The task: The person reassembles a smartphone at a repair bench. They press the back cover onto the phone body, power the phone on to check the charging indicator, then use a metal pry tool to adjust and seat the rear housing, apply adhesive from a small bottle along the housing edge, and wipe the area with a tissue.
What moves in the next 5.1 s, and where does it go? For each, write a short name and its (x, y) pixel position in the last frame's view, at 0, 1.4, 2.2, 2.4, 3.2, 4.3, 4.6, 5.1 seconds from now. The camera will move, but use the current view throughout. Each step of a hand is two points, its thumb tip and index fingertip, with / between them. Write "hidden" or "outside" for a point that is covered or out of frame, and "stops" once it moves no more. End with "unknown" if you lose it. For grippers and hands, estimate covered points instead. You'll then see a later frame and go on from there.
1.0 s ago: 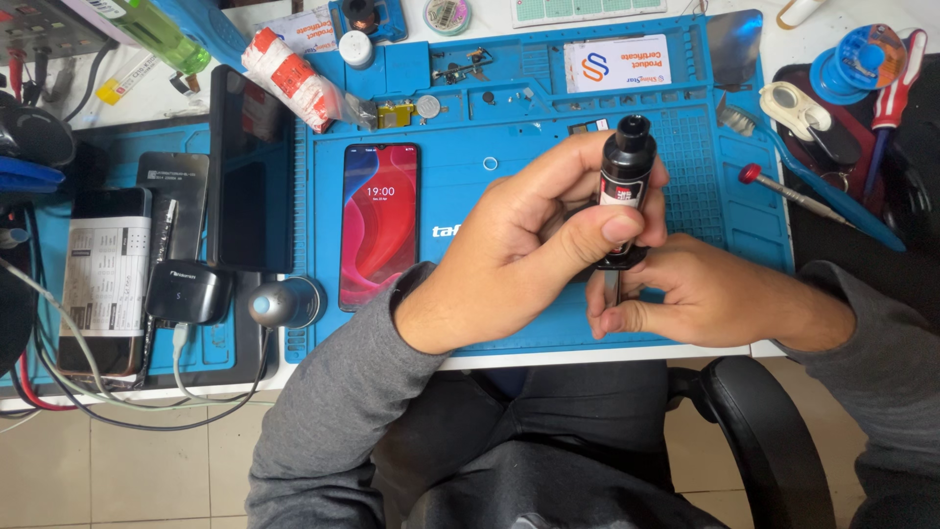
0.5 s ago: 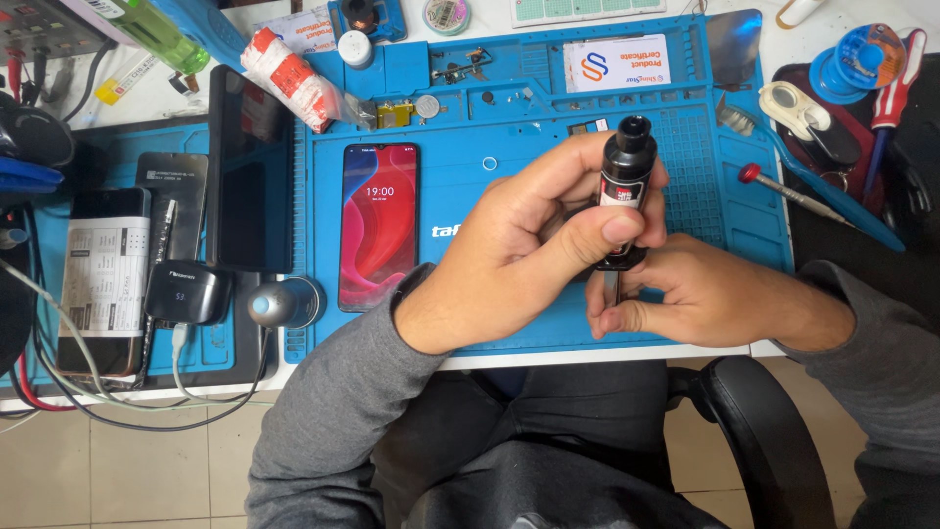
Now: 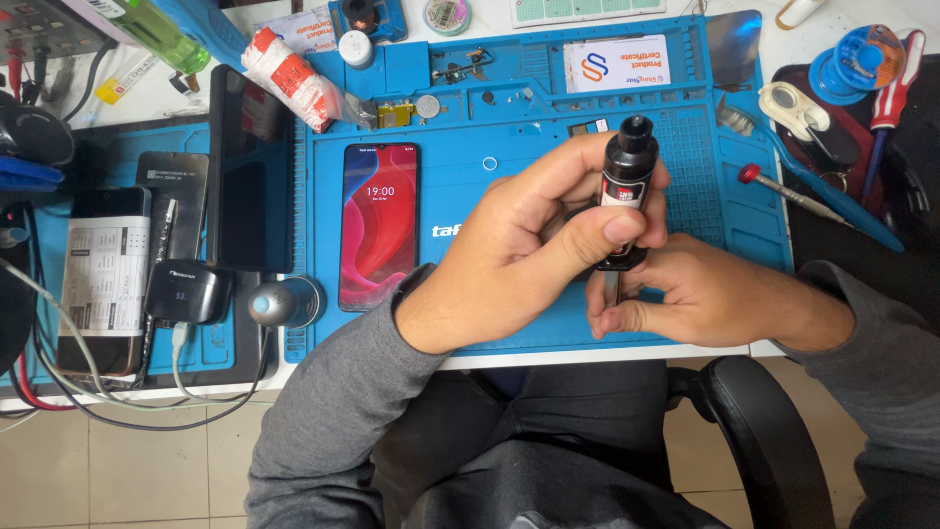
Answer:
small black adhesive bottle: hidden (631, 229) (636, 233) (635, 234) (634, 232) (533, 30) outside outside
long metal tweezers: (611, 287) (868, 257) (862, 248) (860, 249) (885, 218) (851, 133) (914, 119) outside
right hand: (603, 332)/(601, 329) (796, 259)/(797, 206) (777, 253)/(783, 204) (772, 250)/(781, 202) (820, 223)/(841, 167) (740, 138)/(752, 127) (800, 116)/(798, 109) outside

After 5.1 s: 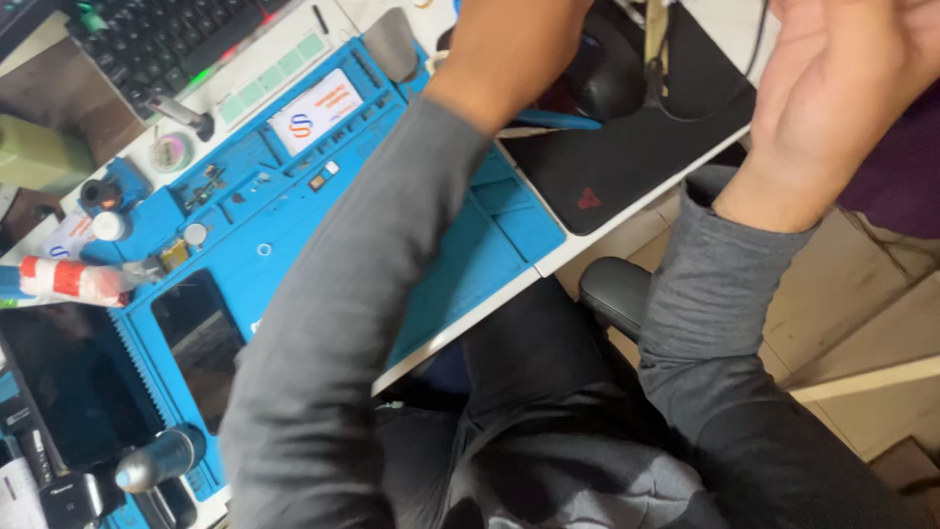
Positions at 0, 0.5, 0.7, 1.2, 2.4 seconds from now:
long metal tweezers: (661, 35) outside (702, 66) (528, 138) (507, 121)
crumpled white tissue: hidden outside (462, 60) (405, 147) (418, 115)
right hand: outside outside (596, 67)/(630, 37) (458, 148)/(492, 113) (434, 140)/(464, 82)

